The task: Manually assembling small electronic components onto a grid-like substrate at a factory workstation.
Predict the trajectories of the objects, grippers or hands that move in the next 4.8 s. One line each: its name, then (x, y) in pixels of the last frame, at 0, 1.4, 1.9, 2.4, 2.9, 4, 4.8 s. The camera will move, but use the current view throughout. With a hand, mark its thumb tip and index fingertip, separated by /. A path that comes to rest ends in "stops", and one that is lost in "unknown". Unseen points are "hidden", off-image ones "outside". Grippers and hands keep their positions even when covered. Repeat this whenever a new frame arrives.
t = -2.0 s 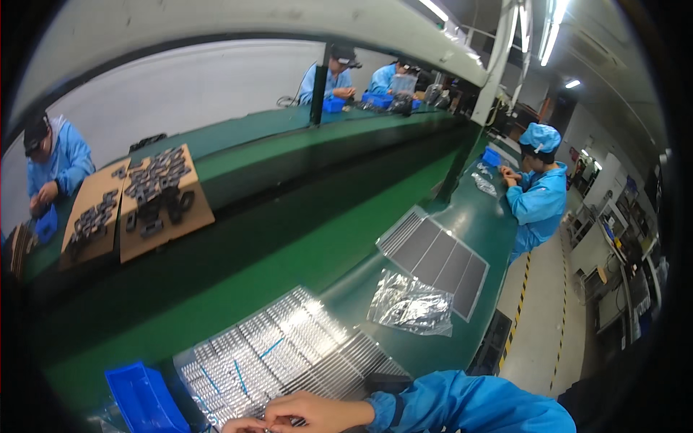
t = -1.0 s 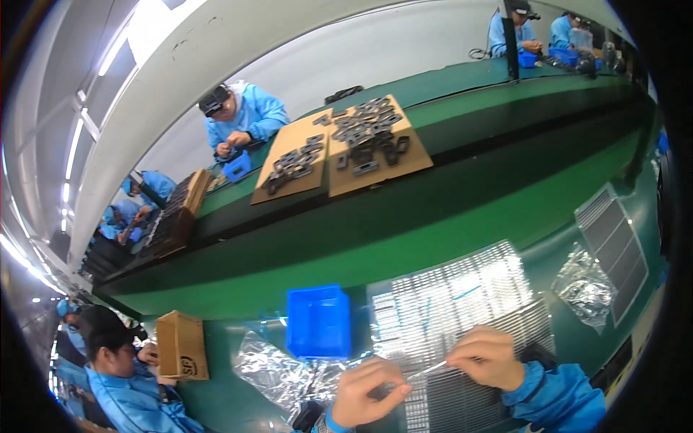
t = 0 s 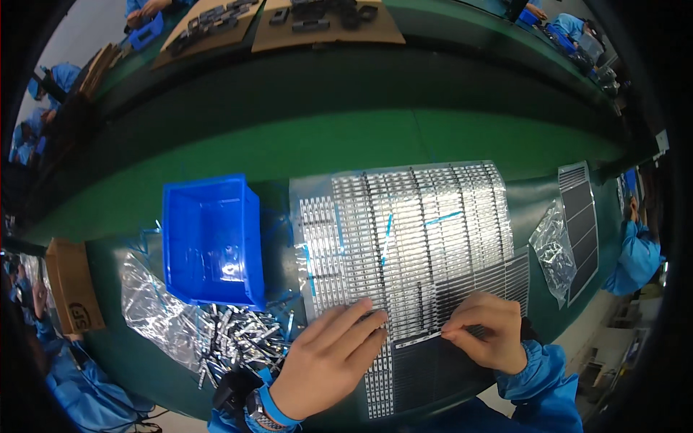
thin silver metal strip: (418, 340) (416, 340) (414, 339) (415, 339) (413, 338) (411, 337) (406, 330)
left hand: (373, 350)/(378, 338) (377, 355)/(385, 336) (377, 355)/(385, 336) (376, 362)/(394, 350) (372, 359)/(397, 345) (380, 353)/(409, 339) (375, 352)/(410, 334)
right hand: (443, 337)/(446, 325) (438, 343)/(441, 333) (438, 343)/(440, 333) (437, 342)/(437, 331) (433, 344)/(434, 334) (431, 336)/(431, 324) (501, 294)/(511, 239)

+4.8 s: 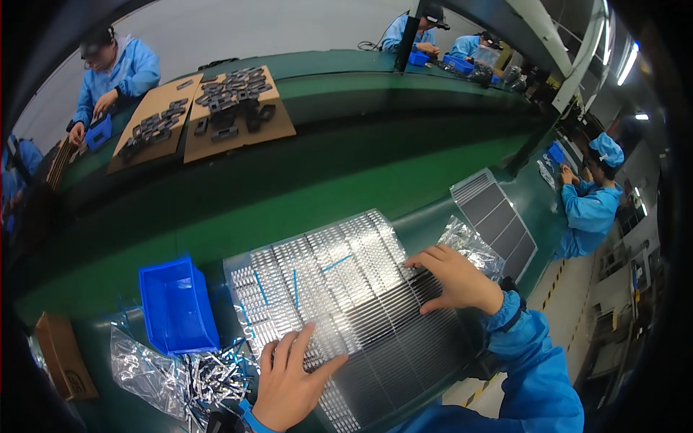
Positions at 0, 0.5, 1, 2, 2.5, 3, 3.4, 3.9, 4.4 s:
left hand: (321, 378)/(342, 357) (319, 377)/(329, 359) (308, 357)/(311, 342) (399, 397)/(403, 374) outside/(533, 418) outside outside (249, 428)/(246, 424) (251, 405)/(243, 410)
right hand: (424, 308)/(411, 262) (408, 294)/(405, 279) (362, 261)/(363, 254) (277, 314)/(274, 296) (290, 306)/(283, 291) (301, 305)/(294, 286) (298, 308)/(292, 295) (318, 300)/(313, 287) (312, 304)/(306, 292)

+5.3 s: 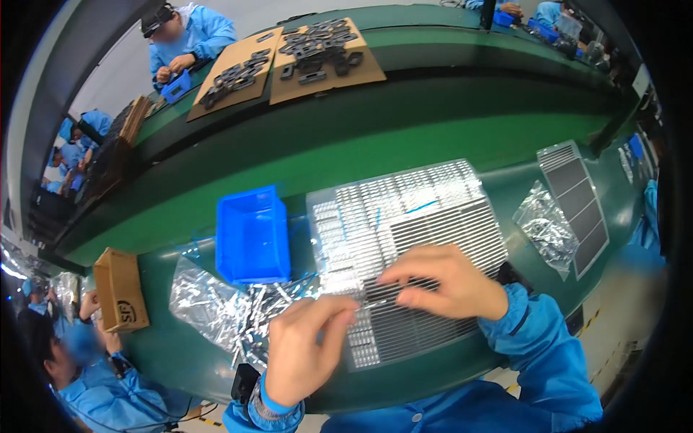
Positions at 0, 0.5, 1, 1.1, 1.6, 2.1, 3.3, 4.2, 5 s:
thin silver metal strip: (361, 305) (390, 296) (393, 307) (392, 307) (395, 312) (399, 310) (392, 310) (391, 282) (387, 287)
left hand: (342, 315)/(346, 310) (376, 299)/(376, 293) (384, 312)/(382, 306) (384, 311)/(382, 306) (386, 317)/(385, 309) (396, 337)/(390, 330) (378, 316)/(375, 318) (340, 302)/(324, 318) (359, 312)/(359, 298)
right hand: (395, 297)/(389, 278) (399, 305)/(398, 294) (401, 309)/(398, 300) (401, 309)/(399, 300) (403, 313)/(400, 303) (401, 321)/(399, 310) (404, 315)/(399, 300) (416, 277)/(414, 268) (412, 287)/(408, 277)

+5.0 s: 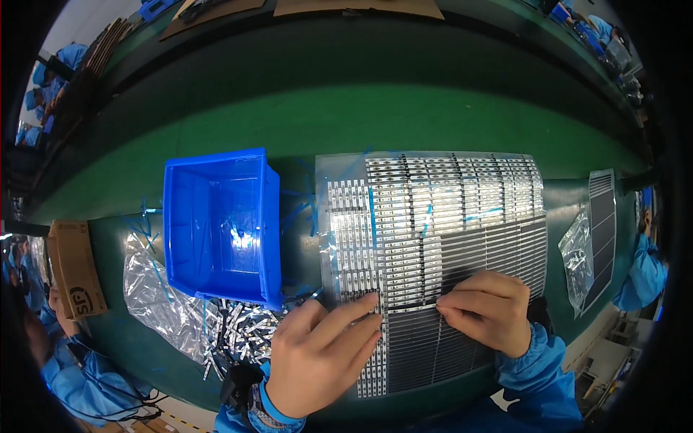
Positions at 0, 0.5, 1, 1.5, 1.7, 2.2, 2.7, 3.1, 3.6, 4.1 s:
left hand: (371, 336)/(376, 322) (375, 336)/(382, 317) (376, 336)/(382, 316) (365, 341)/(392, 317) (365, 342)/(391, 315) (365, 340)/(399, 310) (362, 336)/(409, 307) (364, 335)/(414, 305) (351, 385)/(322, 391) (291, 351)/(276, 330)
right hand: (441, 311)/(442, 300) (443, 311)/(444, 300) (442, 311)/(443, 299) (441, 314)/(440, 300) (440, 314)/(439, 301) (437, 313)/(438, 301) (436, 311)/(436, 298) (429, 300)/(432, 287) (440, 278)/(445, 273) (443, 274)/(450, 272)

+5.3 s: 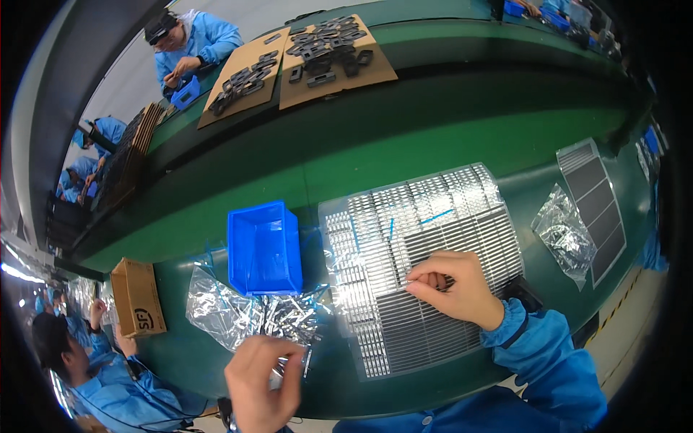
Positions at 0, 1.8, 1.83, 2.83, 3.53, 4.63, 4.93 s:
left hand: (301, 356)/(300, 353) (398, 307)/(393, 306) (398, 306)/(394, 306) (410, 296)/(406, 289) (402, 311)/(398, 308) (399, 316)/(398, 320) (401, 320)/(400, 321)
right hand: (410, 290)/(410, 281) (418, 305)/(418, 296) (419, 304)/(419, 295) (395, 255)/(389, 230) (416, 310)/(414, 301) (421, 302)/(416, 289) (417, 308)/(415, 297)

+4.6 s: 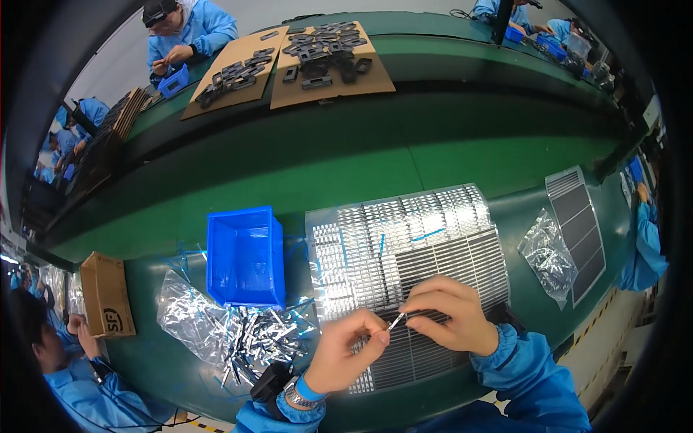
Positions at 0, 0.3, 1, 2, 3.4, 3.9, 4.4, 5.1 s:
thin silver metal strip: (396, 320) (393, 325) (390, 311) (388, 317) (386, 316) (386, 316) (385, 316) (388, 309)
left hand: (384, 334)/(383, 338) (386, 337)/(384, 338) (238, 305)/(232, 289) (357, 345)/(362, 330) (360, 345)/(371, 323) (365, 347)/(374, 321) (364, 348)/(372, 321) (378, 349)/(389, 318)

